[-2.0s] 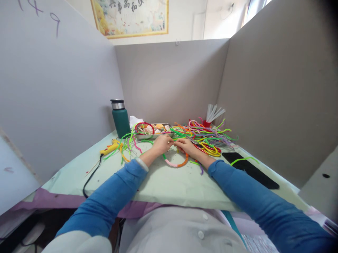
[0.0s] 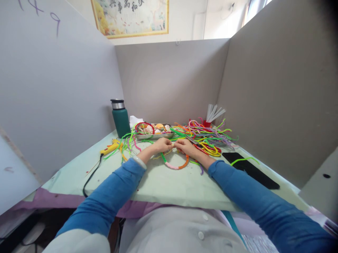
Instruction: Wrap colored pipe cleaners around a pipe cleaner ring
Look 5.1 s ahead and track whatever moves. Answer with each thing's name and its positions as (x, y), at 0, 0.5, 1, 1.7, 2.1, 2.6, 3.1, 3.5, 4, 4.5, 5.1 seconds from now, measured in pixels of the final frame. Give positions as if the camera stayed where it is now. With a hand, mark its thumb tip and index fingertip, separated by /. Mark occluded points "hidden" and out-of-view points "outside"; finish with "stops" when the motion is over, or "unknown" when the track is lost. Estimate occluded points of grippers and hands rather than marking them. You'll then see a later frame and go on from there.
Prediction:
pale yellow pipe cleaner: (167, 152) (169, 153) (171, 151) (167, 137) stops

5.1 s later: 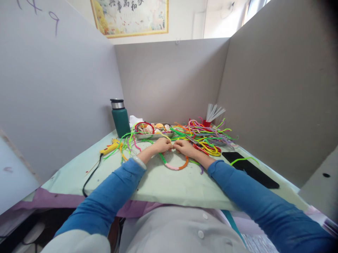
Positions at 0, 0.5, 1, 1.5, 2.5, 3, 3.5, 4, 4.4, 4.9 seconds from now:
pale yellow pipe cleaner: (167, 138) (167, 138) (167, 138) (167, 137) (167, 136) (168, 134) (168, 133) (171, 139) (172, 141) (173, 143)
left hand: (172, 146)/(171, 150) (171, 147)/(171, 149) (172, 146)/(171, 149) (171, 145)/(171, 148) (171, 143)/(171, 145) (172, 142)/(172, 144) stops

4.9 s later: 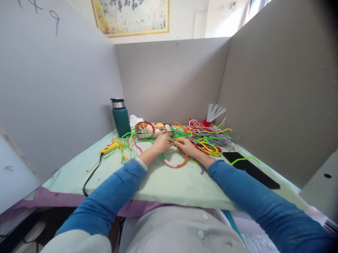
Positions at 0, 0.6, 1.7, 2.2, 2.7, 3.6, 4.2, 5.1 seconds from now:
pale yellow pipe cleaner: (173, 143) (173, 145) (168, 152) stops
left hand: (174, 143)/(174, 143) (174, 144)/(173, 145) (173, 145)/(171, 148) (175, 146)/(172, 149) (174, 146)/(171, 149) (174, 146)/(173, 148) (174, 147)/(173, 148) (173, 146)/(171, 149)

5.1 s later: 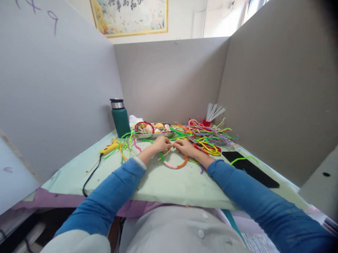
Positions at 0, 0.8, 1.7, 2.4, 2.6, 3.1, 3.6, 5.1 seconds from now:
pale yellow pipe cleaner: (167, 153) (167, 153) (167, 152) (168, 151) (168, 150) (168, 146) (165, 137) (165, 138)

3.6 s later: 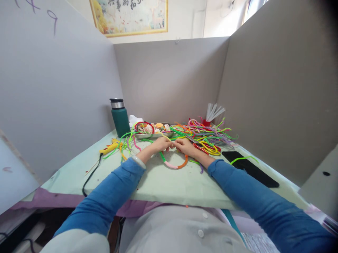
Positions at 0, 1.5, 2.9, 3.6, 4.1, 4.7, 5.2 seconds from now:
pale yellow pipe cleaner: (165, 136) (165, 138) (172, 139) stops
left hand: (173, 144)/(173, 149) (172, 142)/(171, 146) (173, 141)/(174, 141) stops

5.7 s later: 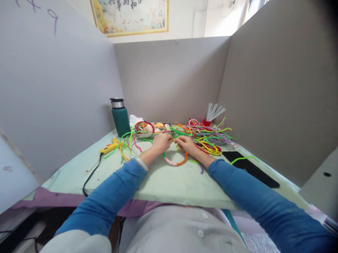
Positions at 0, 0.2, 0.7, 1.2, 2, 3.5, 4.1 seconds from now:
pale yellow pipe cleaner: (175, 142) (175, 142) (174, 142) (170, 147) (170, 149) (171, 149) (171, 135)
left hand: (173, 140)/(173, 140) (173, 140)/(173, 141) (174, 141)/(171, 143) (174, 142)/(171, 147) (175, 143)/(171, 148) (172, 144)/(172, 144) (173, 143)/(172, 147)

